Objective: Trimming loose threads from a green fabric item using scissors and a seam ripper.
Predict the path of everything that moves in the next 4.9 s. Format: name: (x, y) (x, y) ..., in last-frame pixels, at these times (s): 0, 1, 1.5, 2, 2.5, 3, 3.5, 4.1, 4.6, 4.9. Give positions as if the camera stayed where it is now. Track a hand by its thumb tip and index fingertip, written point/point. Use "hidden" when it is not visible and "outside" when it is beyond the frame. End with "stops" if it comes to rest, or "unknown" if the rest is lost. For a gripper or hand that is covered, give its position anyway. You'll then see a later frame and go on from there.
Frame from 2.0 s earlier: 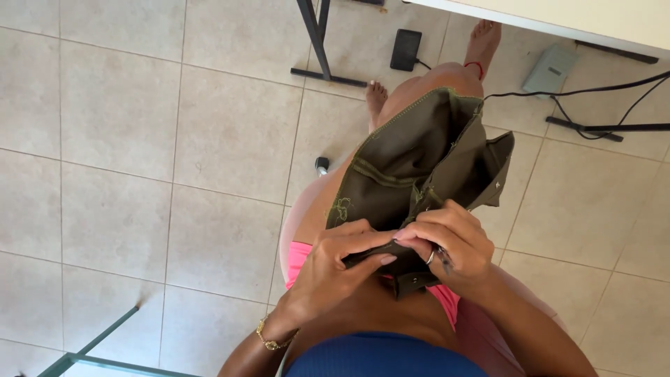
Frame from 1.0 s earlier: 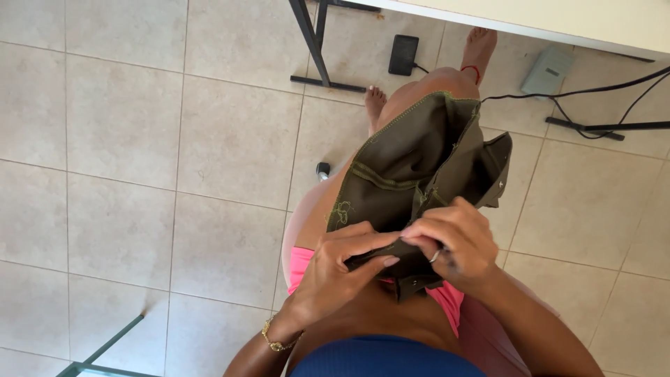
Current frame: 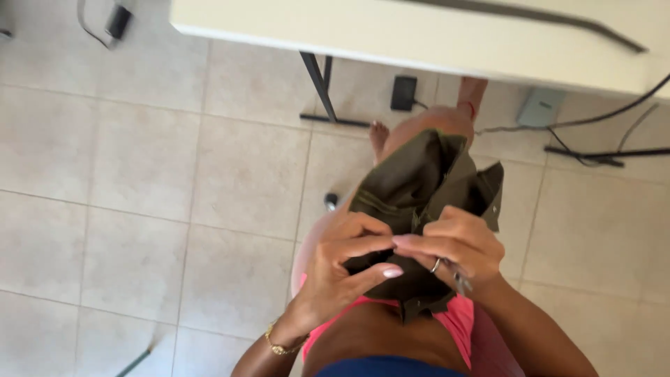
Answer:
olive green fabric garment: (427, 199) (421, 224) (421, 215) (436, 240) (413, 259) (436, 218) (443, 213) (432, 262) (423, 240) (426, 224)
small silver scissors: (452, 272) (537, 184) (538, 204) (570, 279) (539, 229) (668, 260) (563, 234) (548, 200) (544, 190) (583, 239)
left hand: (401, 270)/(405, 241) outside (375, 261)/(382, 222) (382, 329)/(353, 306) (424, 276)/(441, 251) (466, 262)/(487, 252) (477, 271)/(467, 239) (371, 237)/(366, 244) (438, 213)/(434, 214) (436, 205)/(436, 201)
right hand: (397, 246)/(402, 237) (482, 185)/(506, 132) (490, 204)/(485, 179) (509, 320)/(519, 293) (496, 225)/(489, 197) (607, 212)/(564, 260) (498, 240)/(498, 188) (511, 193)/(512, 180) (491, 188)/(505, 164) (531, 268)/(553, 176)

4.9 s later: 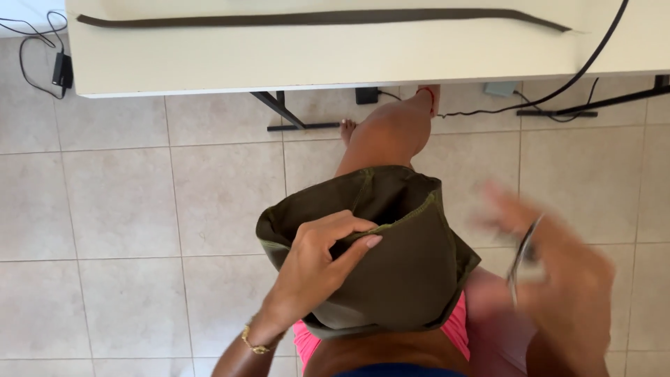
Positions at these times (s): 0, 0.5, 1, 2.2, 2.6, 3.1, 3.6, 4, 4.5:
olive green fabric garment: (375, 257) (377, 231) (376, 226) (378, 222) (382, 222) (384, 225) (388, 230) (385, 235) (360, 220)
small silver scissors: (522, 254) (412, 276) (410, 274) (398, 271) (399, 266) (401, 273) (399, 293) (475, 258) (425, 205)
left hand: (379, 238)/(381, 231) (383, 243)/(394, 242) (382, 244)/(398, 237) (373, 241)/(387, 235) (376, 245)/(391, 236) (373, 241)/(386, 233) (387, 257)/(397, 244) (376, 259)/(386, 249) (377, 271)/(365, 282)
right hand: (474, 296)/(490, 186) (389, 311)/(390, 291) (393, 306)/(389, 289) (378, 297)/(381, 288) (373, 291)/(388, 288) (381, 299)/(385, 292) (376, 315)/(384, 309) (436, 263)/(458, 240) (395, 207)/(409, 195)

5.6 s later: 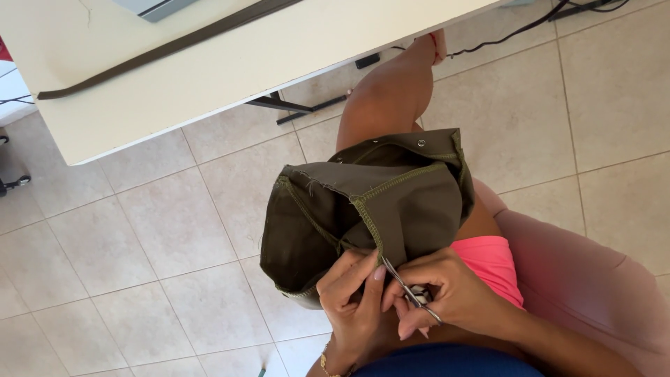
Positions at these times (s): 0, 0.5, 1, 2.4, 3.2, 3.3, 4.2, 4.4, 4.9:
olive green fabric garment: (363, 212) (369, 213) (373, 215) (378, 215) (379, 216) stops
small silver scissors: (406, 289) (412, 291) (415, 289) (421, 285) (421, 284) (422, 282) (436, 286) (427, 281) (430, 273)
left hand: (380, 264)/(385, 249) (388, 266)/(393, 250) (394, 267)/(404, 254) (394, 269)/(402, 252) (391, 269)/(405, 252) (391, 268)/(403, 250) (390, 273)/(394, 249) (391, 275)/(397, 250) (392, 274)/(403, 254)
right hand: (388, 337)/(392, 314) (392, 338)/(395, 316) (395, 326)/(404, 322) (410, 322)/(406, 317) (399, 317)/(406, 317) (397, 321)/(406, 313) (449, 326)/(415, 321) (436, 320)/(410, 317) (447, 301)/(412, 311)

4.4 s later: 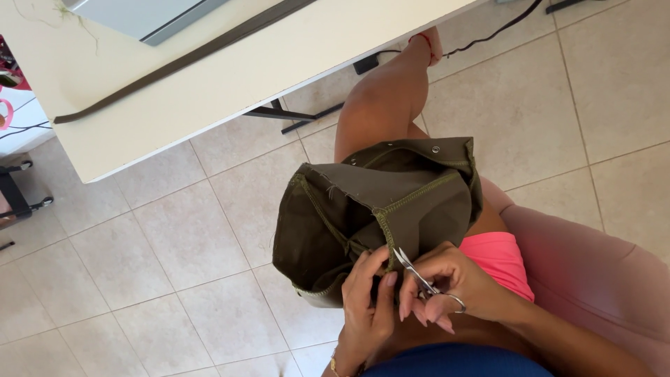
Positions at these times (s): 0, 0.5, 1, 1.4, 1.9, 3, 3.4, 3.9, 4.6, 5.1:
small silver scissors: (421, 279) (423, 270) (421, 265) (421, 260) (430, 280) (425, 288) (431, 281) (454, 253) (428, 267) (430, 252)
left hand: (388, 274)/(392, 249) (389, 274)/(398, 253) (389, 272)/(402, 253) (389, 272)/(406, 252) (389, 267)/(392, 244) (397, 267)/(401, 243) (398, 267)/(405, 247) (391, 271)/(399, 245) (397, 276)/(398, 234) (398, 277)/(399, 236)
right hand: (427, 315)/(407, 315) (437, 296)/(409, 309) (437, 284)/(412, 304) (435, 278)/(415, 301) (414, 325)/(416, 316) (409, 328)/(404, 315) (432, 318)/(407, 308) (462, 277)/(425, 287) (433, 290)/(410, 304) (442, 257)/(414, 290)

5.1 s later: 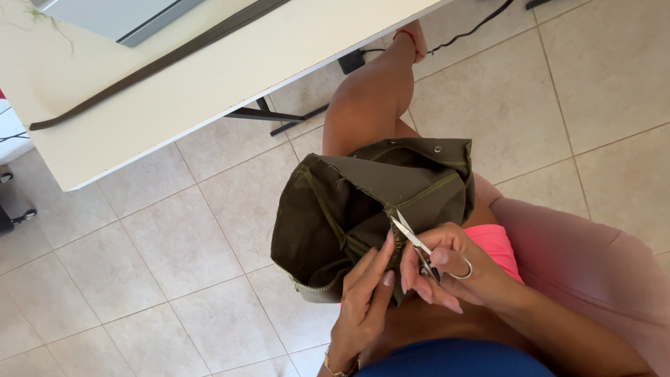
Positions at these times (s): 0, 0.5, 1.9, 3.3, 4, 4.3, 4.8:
olive green fabric garment: (371, 216) (369, 217) (369, 272) (376, 263) stops
small silver scissors: (422, 247) (417, 251) (439, 188) (422, 170) (419, 171) (421, 170) (422, 166)
left hand: (391, 274)/(391, 233) (392, 276)/(391, 234) (345, 267)/(345, 239) (319, 199)/(322, 202) (368, 207)/(369, 208) (378, 210)/(368, 203) (372, 195)/(367, 206)
right hand: (434, 252)/(408, 287) (401, 277)/(400, 285) (400, 216)/(394, 186) (389, 196)/(378, 179) (385, 200)/(373, 177) (387, 197)/(378, 174) (386, 192)/(384, 172)

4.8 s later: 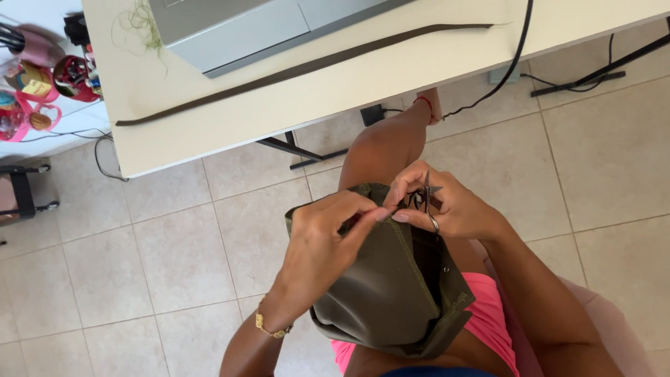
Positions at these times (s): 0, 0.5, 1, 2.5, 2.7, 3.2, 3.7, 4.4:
olive green fabric garment: (382, 272) (382, 272) (360, 255) (348, 245) (348, 245) (351, 244) stops
small silver scissors: (428, 199) (430, 194) (416, 270) (411, 259) (417, 257) (414, 262) stops
left hand: (385, 209)/(380, 216) (389, 232)/(379, 219) (377, 235)/(384, 226) (380, 241)/(387, 236) (379, 240)/(383, 233) (374, 238)/(383, 224) stops
right hand: (396, 216)/(396, 199) (397, 212)/(403, 194) (403, 303)/(390, 283) (398, 294)/(392, 279) (398, 285)/(398, 278) (401, 295)/(395, 287) (401, 291)/(395, 280) (400, 295)/(397, 287)

